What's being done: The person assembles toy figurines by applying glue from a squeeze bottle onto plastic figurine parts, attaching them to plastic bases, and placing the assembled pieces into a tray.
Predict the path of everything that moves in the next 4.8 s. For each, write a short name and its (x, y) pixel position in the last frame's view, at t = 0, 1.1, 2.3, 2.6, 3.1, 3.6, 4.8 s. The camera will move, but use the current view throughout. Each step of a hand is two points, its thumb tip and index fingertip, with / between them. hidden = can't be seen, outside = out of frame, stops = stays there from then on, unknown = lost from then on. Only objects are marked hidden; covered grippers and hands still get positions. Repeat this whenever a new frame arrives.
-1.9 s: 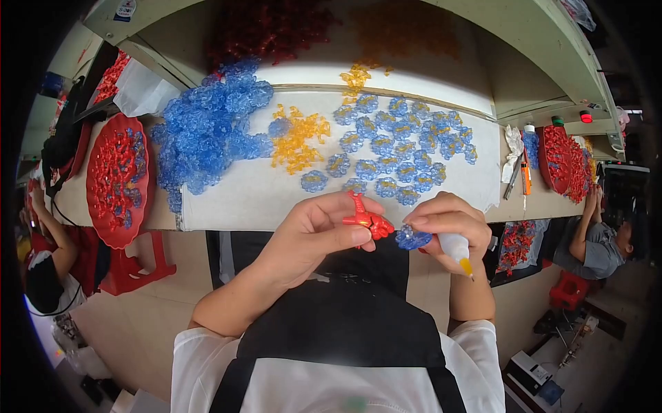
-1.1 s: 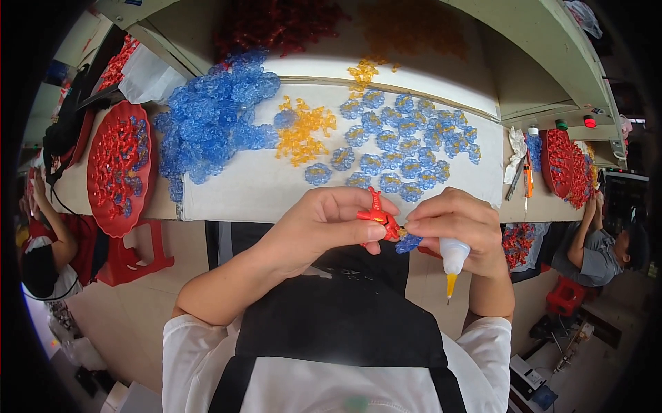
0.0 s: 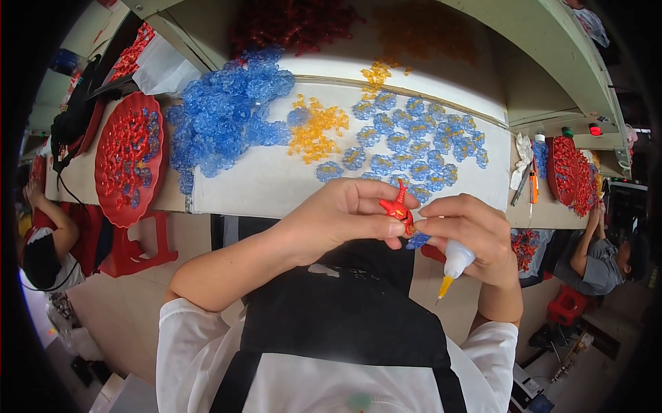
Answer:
glue squeeze bottle with yellow nozzle: (457, 259) (466, 211) (464, 241) (436, 217) (440, 221) (479, 252) (442, 277)
red plastic figurine: (399, 211) (133, 169) hidden hidden hidden hidden hidden
translucent blue plastic base: (417, 241) (144, 165) hidden hidden hidden hidden hidden
red plastic figurine: hidden hidden (326, 56) (405, 175) (383, 198) (374, 200) (377, 209)
left hand: (403, 226)/(413, 211) (140, 172)/(133, 159) (326, 53)/(328, 49) (391, 176)/(397, 162) (388, 213)/(395, 170) (374, 217)/(381, 190) (378, 228)/(385, 199)
right hand: (428, 245)/(424, 228) (442, 193)/(445, 174) (439, 229)/(452, 210) (404, 211)/(414, 190) (412, 214)/(428, 192) (454, 261)/(488, 232) (404, 288)/(450, 272)

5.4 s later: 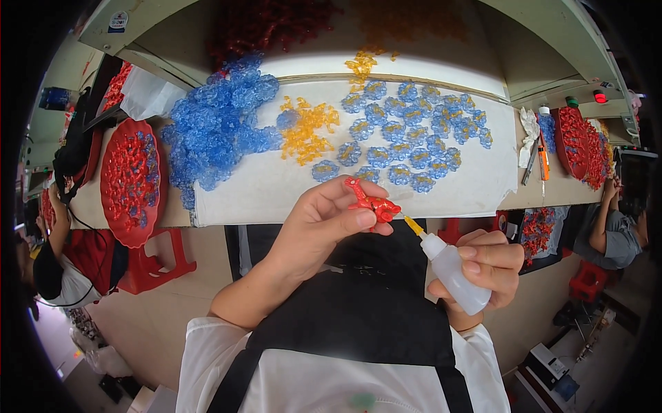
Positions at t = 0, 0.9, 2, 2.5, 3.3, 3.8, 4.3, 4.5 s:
glue squeeze bottle with yellow nozzle: (453, 273) (507, 148) (451, 252) (497, 241) (454, 251) (515, 201) (495, 168) (525, 149)
red plastic figurine: (374, 204) (355, 196) (370, 197) (371, 195) (379, 201) (371, 194) (378, 189) (367, 188)
translucent blue plastic base: (485, 137) (485, 137) (485, 137) (485, 137) (485, 137) (485, 137) (490, 153) (491, 153)
left hand: (370, 214)/(381, 193) (338, 194)/(358, 180) (358, 197)/(372, 181) (354, 192)/(373, 179) (370, 205)/(381, 186) (356, 195)/(372, 182) (360, 189)/(377, 176) (354, 188)/(370, 176)
right hand: (415, 298)/(466, 266) (496, 147)/(504, 136) (419, 264)/(463, 241) (464, 257)/(508, 235) (425, 262)/(465, 242) (496, 196)/(514, 187) (487, 162)/(490, 146) (512, 145)/(519, 135)

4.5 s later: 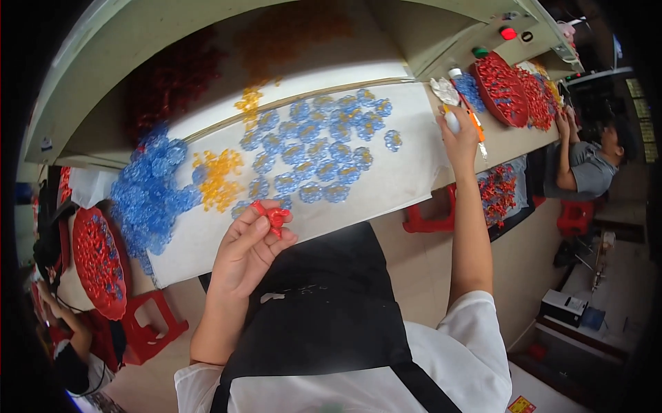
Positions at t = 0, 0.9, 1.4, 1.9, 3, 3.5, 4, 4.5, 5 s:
glue squeeze bottle with yellow nozzle: (451, 121) (437, 166) (372, 207) (499, 127) (407, 231) (388, 250) (385, 251) (387, 257) (382, 258)
red plastic figurine: (274, 217) (318, 212) (320, 224) (314, 217) (305, 231) (312, 243) stops
translucent blue plastic base: (393, 140) (393, 140) (393, 140) (393, 140) (365, 227) (332, 258) (331, 257) (331, 264) (329, 269)
crumpled white tissue: (430, 132) (398, 168) (340, 241) (463, 126) (436, 101) stops
left hand: (261, 220)/(275, 204) (302, 211)/(319, 199) (316, 229)/(327, 214) (301, 216)/(317, 205) (295, 232)/(308, 218) (306, 249)/(319, 233) (313, 251)/(322, 233) (316, 252)/(328, 236) (318, 250)/(333, 241)
right hand: (436, 122)/(440, 110) (411, 168)/(412, 160) (342, 231)/(353, 217) (468, 126)/(475, 120) (372, 225)/(375, 215) (350, 257)/(344, 241) (349, 256)/(344, 239) (353, 258)/(339, 245) (355, 264)/(340, 253)

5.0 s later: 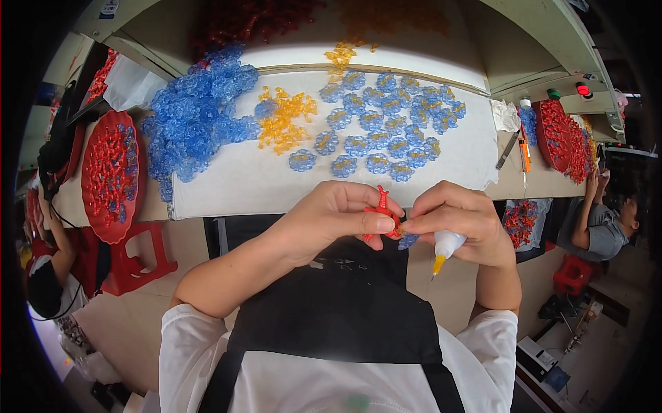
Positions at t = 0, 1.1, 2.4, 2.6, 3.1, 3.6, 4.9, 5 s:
glue squeeze bottle with yellow nozzle: (447, 244) (463, 221) (447, 231) (444, 234) (451, 236) (452, 240) (447, 232) (439, 229)
red plastic figurine: (384, 214) (395, 208) (393, 192) (391, 194) (395, 196) (395, 201) (394, 194) (376, 188)
translucent blue plastic base: (408, 241) (422, 234) (408, 222) (407, 223) (410, 226) (411, 231) (411, 222) (399, 217)
left hand: (392, 219)/(399, 216) (411, 218)/(414, 213) (397, 214)/(407, 189) (398, 216)/(407, 190) (391, 221)/(401, 181) (397, 222)/(405, 190) (396, 212)/(406, 188) (379, 203)/(389, 190)
right hand: (416, 244)/(410, 229) (427, 234)/(421, 219) (417, 224)/(409, 208) (417, 226)/(410, 209) (416, 230)/(413, 211) (416, 235)/(413, 216) (416, 224)/(414, 208) (408, 221)/(408, 200)

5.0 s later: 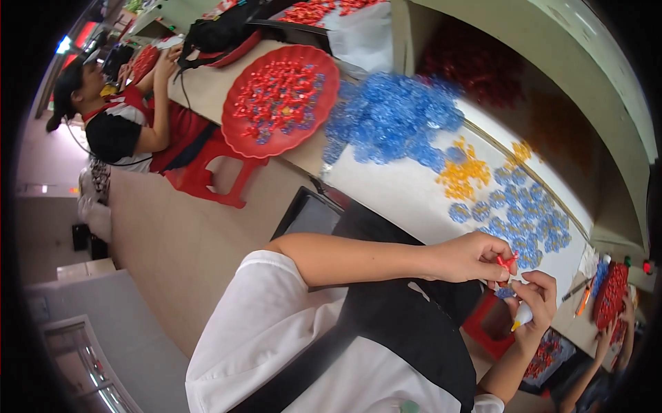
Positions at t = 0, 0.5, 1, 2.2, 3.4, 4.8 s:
glue squeeze bottle with yellow nozzle: (523, 315) (535, 293) (528, 299) (520, 296) (537, 333) (531, 326)
red plastic figurine: (506, 264) (249, 131) hidden hidden hidden hidden
translucent blue plastic base: (505, 292) (262, 136) hidden hidden hidden hidden
red plastic figurine: hidden hidden hidden (503, 151) (494, 253) (498, 257)
left hand: (504, 276)/(511, 270) (253, 134)/(249, 126) (260, 126)/(256, 112) (501, 142)/(504, 137) (491, 267)/(501, 250) (497, 264)/(501, 255)
right hand: (506, 299)/(518, 284) (520, 280)/(532, 266) (511, 288)/(524, 272) (506, 299)/(528, 280) (513, 346)/(548, 331) (501, 335)/(541, 323)

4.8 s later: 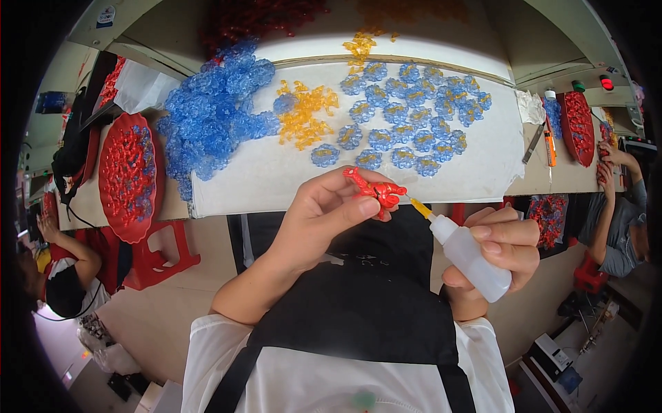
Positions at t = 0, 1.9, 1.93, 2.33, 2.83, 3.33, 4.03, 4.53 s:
glue squeeze bottle with yellow nozzle: (469, 257) (474, 181) (471, 184) (449, 194) (470, 229) (471, 233) (469, 245) (468, 250)
red plastic figurine: (378, 190) (391, 196) (394, 195) (379, 189) (382, 200) (388, 203) (393, 204) (398, 212)
translucent blue plastic base: (483, 100) (450, 173) (443, 175) (421, 188) (421, 218) (422, 222) (421, 231) (424, 241)
left hand: (375, 202)/(385, 181) (385, 206)/(398, 185) (393, 209)/(404, 186) (378, 200)/(394, 181) (377, 208)/(394, 192) (386, 210)/(401, 200) (394, 210)/(406, 210) (406, 216)/(410, 225)
right hand: (428, 289)/(484, 246) (448, 175)/(452, 154) (438, 185)/(441, 164) (406, 195)/(415, 173) (417, 222)/(425, 200) (427, 221)/(426, 202) (435, 230)/(427, 213) (440, 243)/(429, 225)

